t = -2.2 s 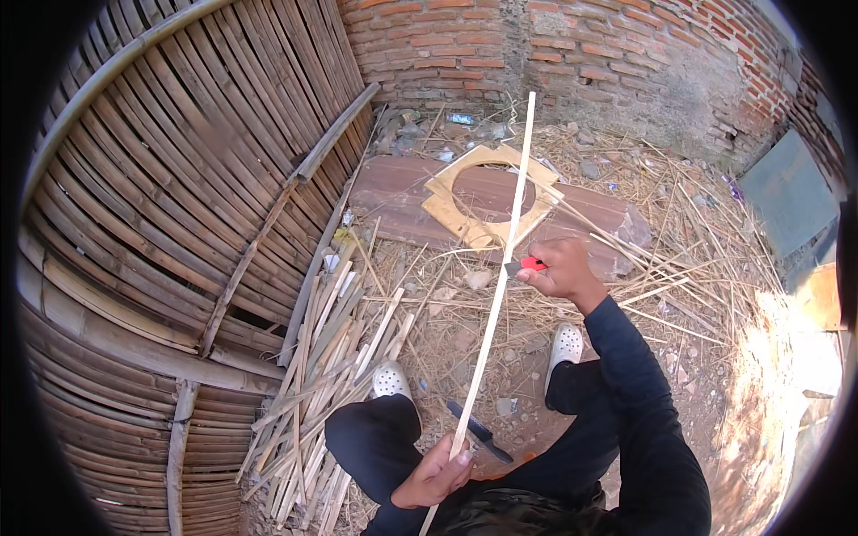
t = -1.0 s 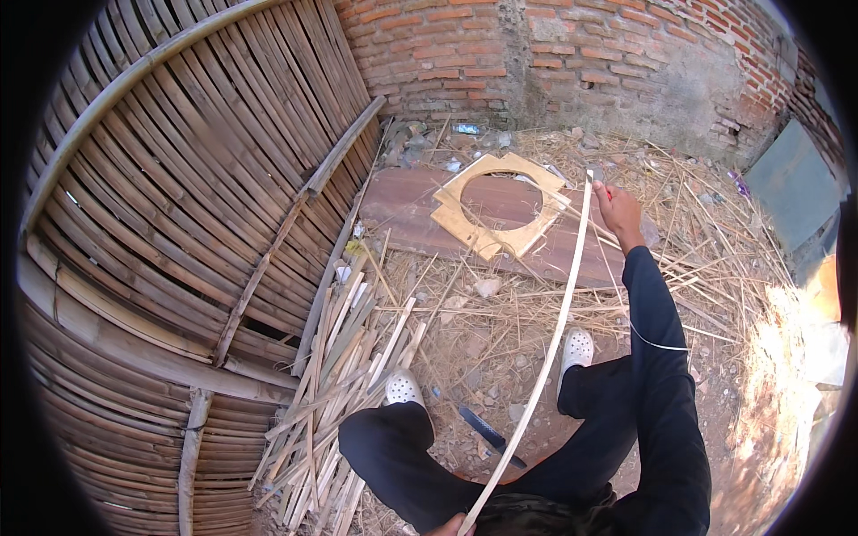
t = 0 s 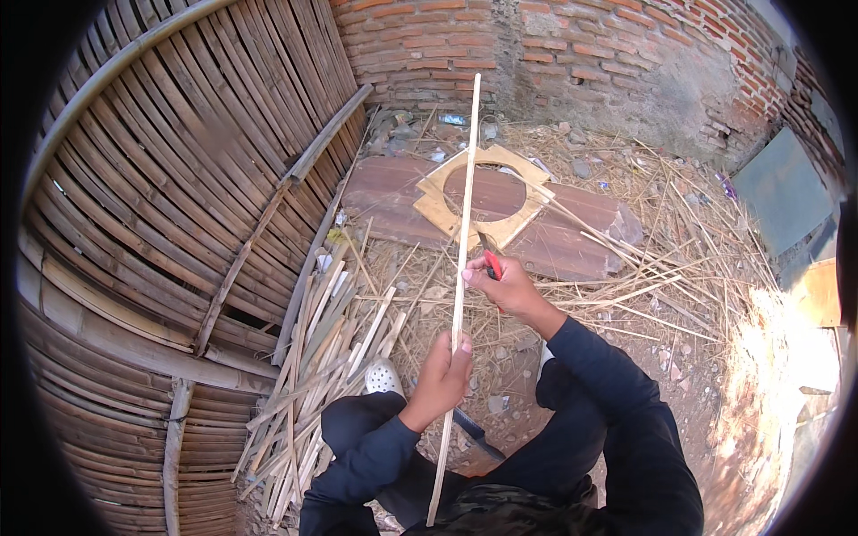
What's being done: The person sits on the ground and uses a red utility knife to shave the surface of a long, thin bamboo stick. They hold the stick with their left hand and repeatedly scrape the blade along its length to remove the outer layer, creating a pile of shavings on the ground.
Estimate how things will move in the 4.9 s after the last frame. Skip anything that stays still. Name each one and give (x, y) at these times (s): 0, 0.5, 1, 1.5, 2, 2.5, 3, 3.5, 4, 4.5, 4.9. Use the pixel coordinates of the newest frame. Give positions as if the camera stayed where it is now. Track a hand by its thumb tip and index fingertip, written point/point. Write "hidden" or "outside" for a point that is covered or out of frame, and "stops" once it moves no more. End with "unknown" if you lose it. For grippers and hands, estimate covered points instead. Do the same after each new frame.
long thin bamboo strip: (460, 292) (460, 282) (452, 285) (467, 286) (493, 297) (468, 294) (471, 300) (462, 302) (457, 304) (456, 307) (467, 306)
red utility knife: (493, 264) (489, 271) (473, 292) (495, 258) (543, 225) (497, 269) (488, 298) (474, 325) (483, 289) (482, 284) (498, 270)
left hand: (470, 345)/(470, 348) (462, 330)/(473, 329) (455, 341)/(464, 335) (461, 359)/(467, 352) (463, 383)/(476, 375) (457, 367)/(464, 344) (458, 376)/(467, 357) (449, 369)/(447, 338) (447, 368)/(446, 340) (449, 365)/(445, 336) (449, 380)/(446, 351)
right hand: (465, 273)/(465, 276) (468, 283)/(480, 278) (457, 301)/(488, 285) (476, 268)/(504, 260) (526, 224)/(548, 238) (477, 280)/(505, 280) (468, 307)/(497, 303) (456, 339)/(491, 327) (461, 308)/(490, 302) (465, 289)/(494, 280) (479, 278)/(507, 273)

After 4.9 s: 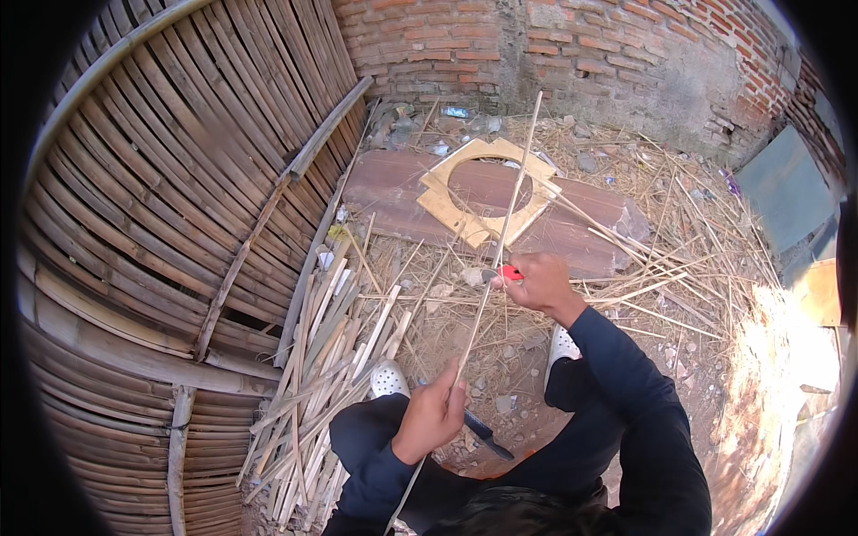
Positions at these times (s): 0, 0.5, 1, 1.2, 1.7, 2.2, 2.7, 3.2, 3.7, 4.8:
long thin bamboo strip: (480, 311) (504, 321) (519, 355) (523, 379) (444, 407) (428, 303) (484, 303) (472, 302) (476, 309) (480, 308)
red utility knife: (511, 272) (555, 227) (601, 214) (601, 217) (630, 221) (495, 285) (514, 252) (490, 299) (488, 319) (523, 245)
left hand: (463, 388)/(459, 358) (479, 396)/(475, 367) (464, 461)/(464, 435) (460, 504)/(463, 482) (401, 509)/(412, 493) (432, 328)/(445, 312) (477, 356)/(485, 333) (463, 363)/(461, 333) (462, 371)/(458, 339) (468, 368)/(463, 336)
right hand: (492, 281)/(520, 275) (538, 231)/(563, 231) (583, 217)/(598, 228) (592, 217)/(605, 230) (617, 215)/(631, 234) (475, 297)/(496, 288) (492, 260)/(518, 263) (472, 308)/(502, 297) (471, 334)/(501, 323) (501, 254)/(527, 257)

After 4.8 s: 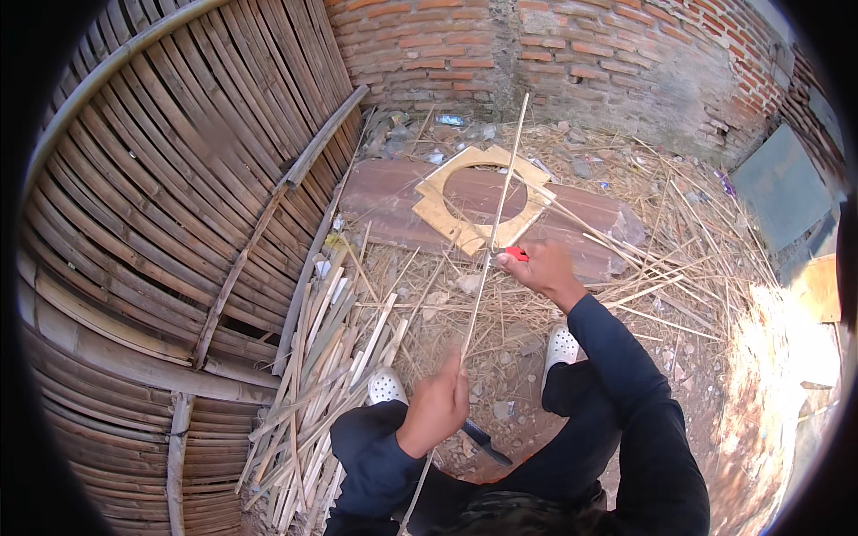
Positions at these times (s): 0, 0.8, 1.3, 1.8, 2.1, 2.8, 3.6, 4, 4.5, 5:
long thin bamboo strip: (473, 316) (518, 349) (502, 379) (502, 340) (494, 332) (479, 324) (480, 324) (476, 325) (483, 326) (461, 322)
red utility knife: (516, 253) (594, 229) (562, 260) (544, 253) (543, 251) (524, 265) (530, 257) (577, 223) (556, 233) (496, 301)
left hand: (462, 376)/(457, 344) (461, 448)/(463, 420) (457, 480)/(460, 457) (491, 386)/(496, 374) (486, 347)/(503, 349) (479, 340)/(487, 335) (477, 346)/(481, 339) (467, 350)/(484, 352) (469, 350)/(489, 354) (456, 343)/(468, 332)
right hand: (495, 262)/(521, 265) (574, 217)/(588, 232) (552, 257)/(562, 278) (531, 231)/(530, 250) (529, 252)/(534, 269) (495, 268)/(498, 275) (501, 259)/(504, 266) (556, 219)/(556, 231) (535, 231)/(538, 246) (480, 317)/(499, 298)

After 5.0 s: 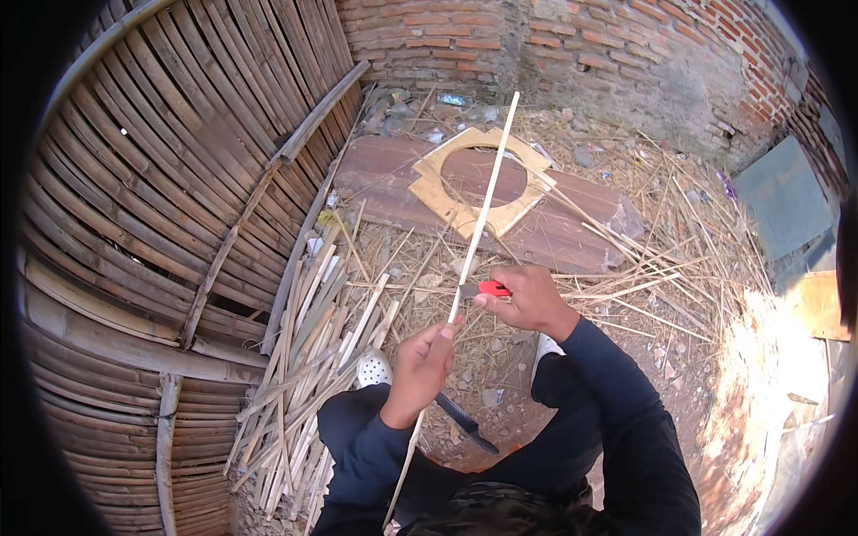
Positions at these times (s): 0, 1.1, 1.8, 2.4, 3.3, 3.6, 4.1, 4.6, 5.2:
long thin bamboo strip: (454, 308) (465, 315) (463, 331) (482, 354) (463, 345) (466, 349) (459, 352) (452, 353) (477, 366)
red utility knife: (492, 288) (518, 237) (504, 276) (537, 248) (485, 337) (497, 304) (519, 272) (483, 319) (514, 263)
left hand: (449, 331)/(462, 319) (454, 366)/(455, 347) (447, 402)/(447, 383) (442, 456)/(447, 437) (437, 434)/(462, 434) (443, 440)/(467, 439) (426, 453)/(452, 460) (430, 428)/(448, 448) (444, 456)/(463, 475)
right hand: (474, 304)/(494, 285) (509, 230)/(532, 235) (484, 291)/(518, 277) (520, 257)/(543, 250) (470, 356)/(496, 330) (476, 331)/(510, 301) (499, 281)/(521, 280) (462, 343)/(490, 322) (494, 269)/(515, 268)

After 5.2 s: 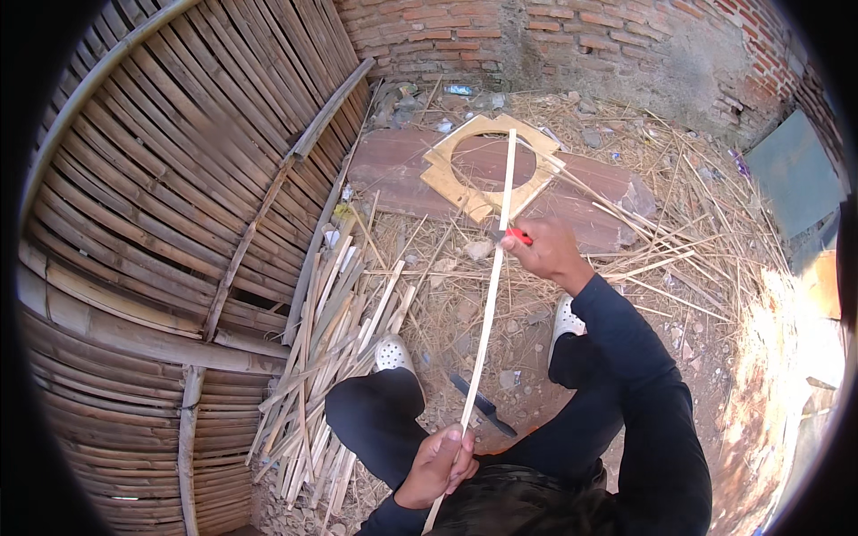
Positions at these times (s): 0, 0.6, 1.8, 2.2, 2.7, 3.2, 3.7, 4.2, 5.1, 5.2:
long thin bamboo strip: (484, 338) (458, 340) (470, 337) (480, 342) (494, 361) (470, 386) (491, 361) (491, 398) (481, 318) (483, 311)
red utility knife: (519, 237) (551, 229) (501, 264) (525, 219) (559, 188) (606, 187) (548, 204) (598, 201) (534, 201) (544, 190)
left hand: (452, 428)/(471, 448) (437, 431)/(458, 424) (450, 440)/(468, 428) (452, 455)/(469, 445) (456, 480)/(471, 471) (439, 488)/(453, 481) (454, 481)/(466, 476) (430, 502)/(442, 501) (480, 335)/(496, 328) (488, 318)/(502, 313)
right hand: (499, 243)/(522, 243) (532, 227)/(554, 241) (480, 279)/(512, 262) (505, 232)/(532, 221) (540, 189)/(564, 195) (603, 170)/(609, 196) (530, 207)/(552, 216) (590, 192)/(604, 213) (513, 187)/(504, 201) (525, 176)/(517, 189)

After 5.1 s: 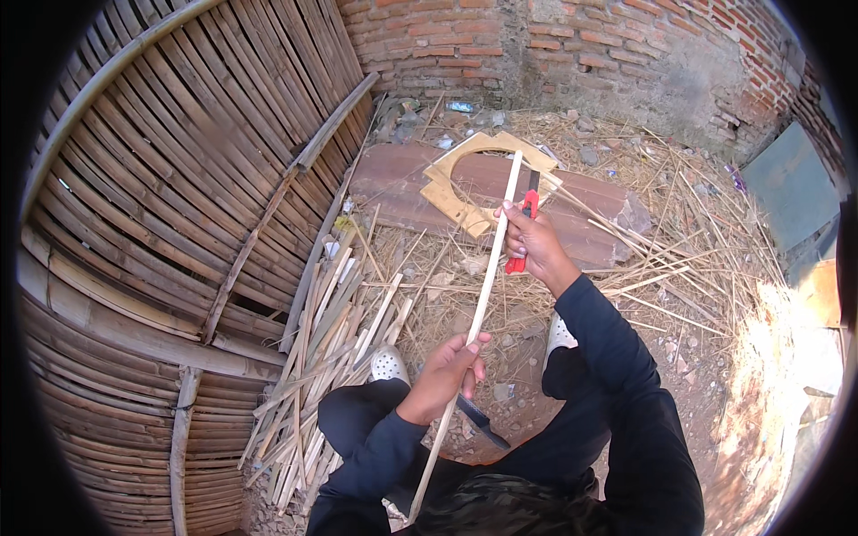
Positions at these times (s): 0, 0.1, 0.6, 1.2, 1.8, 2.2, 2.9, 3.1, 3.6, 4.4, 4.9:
long thin bamboo strip: (475, 328) (476, 322) (459, 306) (467, 315) (483, 326) (453, 319) (456, 307) (460, 305) (466, 306) (481, 330) (451, 371)
red utility knife: (527, 217) (537, 207) (489, 276) (515, 227) (554, 205) (625, 211) (485, 280) (489, 275) (506, 250) (528, 223) (599, 199)
left hand: (473, 345)/(489, 339) (481, 328)/(495, 324) (474, 302)/(480, 297) (475, 317)/(484, 309) (479, 351)/(486, 341) (462, 334)/(477, 328) (468, 313)/(479, 305) (469, 315)/(480, 306) (474, 322)/(487, 311) (481, 379)/(492, 368) (450, 426)/(465, 419)
right hand: (508, 204)/(499, 217) (519, 193)/(511, 206) (471, 290)/(502, 279) (495, 234)/(523, 233) (537, 207)/(559, 210) (619, 206)/(621, 231) (466, 294)/(497, 283) (469, 294)/(503, 274) (484, 267)/(516, 248) (507, 233)/(537, 226) (589, 189)/(597, 216)

